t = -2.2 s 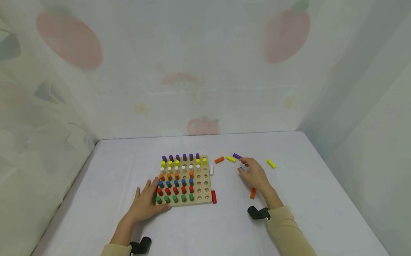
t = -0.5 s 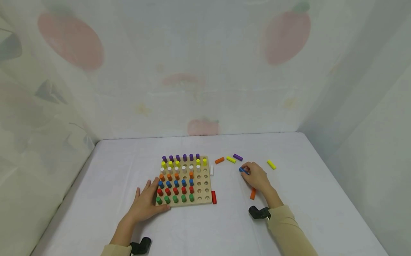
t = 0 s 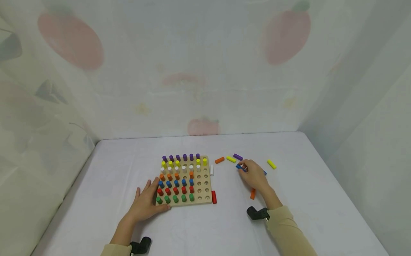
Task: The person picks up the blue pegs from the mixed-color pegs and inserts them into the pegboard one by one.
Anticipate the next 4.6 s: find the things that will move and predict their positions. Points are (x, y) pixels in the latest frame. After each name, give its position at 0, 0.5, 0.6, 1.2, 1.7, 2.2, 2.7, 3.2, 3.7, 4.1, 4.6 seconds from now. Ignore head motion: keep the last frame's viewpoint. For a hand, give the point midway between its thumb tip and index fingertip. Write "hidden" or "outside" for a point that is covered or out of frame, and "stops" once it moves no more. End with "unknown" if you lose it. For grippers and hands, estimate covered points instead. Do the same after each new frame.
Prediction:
blue peg: (241, 168) (233, 169) (232, 169) (224, 171) (217, 174) (209, 177) (203, 179) (202, 180) (200, 180) stops
right hand: (235, 169) (226, 170) (224, 170) (218, 172) (213, 175) (204, 178) (198, 178) (196, 180) (193, 180) stops

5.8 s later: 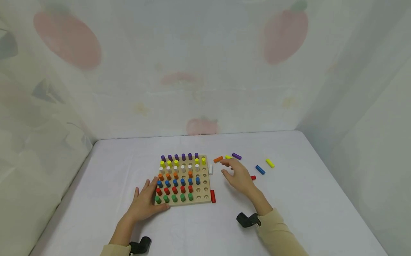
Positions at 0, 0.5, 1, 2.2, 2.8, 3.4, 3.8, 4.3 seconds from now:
blue peg: (260, 169) (260, 169) (260, 169) (260, 169) (260, 170) (260, 169) (258, 168) (251, 164)
right hand: (217, 167) (235, 163) (249, 162) (254, 169) (256, 170) (256, 170) (253, 168) (246, 165)

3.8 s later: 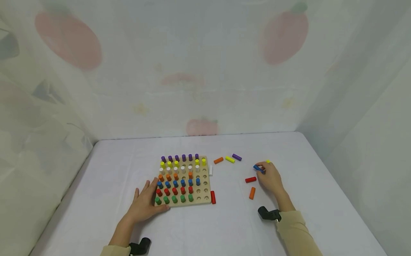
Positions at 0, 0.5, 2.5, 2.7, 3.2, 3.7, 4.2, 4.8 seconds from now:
blue peg: (258, 169) (251, 165) (210, 177) (209, 178) (208, 180) stops
right hand: (254, 169) (246, 166) (206, 177) (204, 178) (202, 179) (199, 180) stops

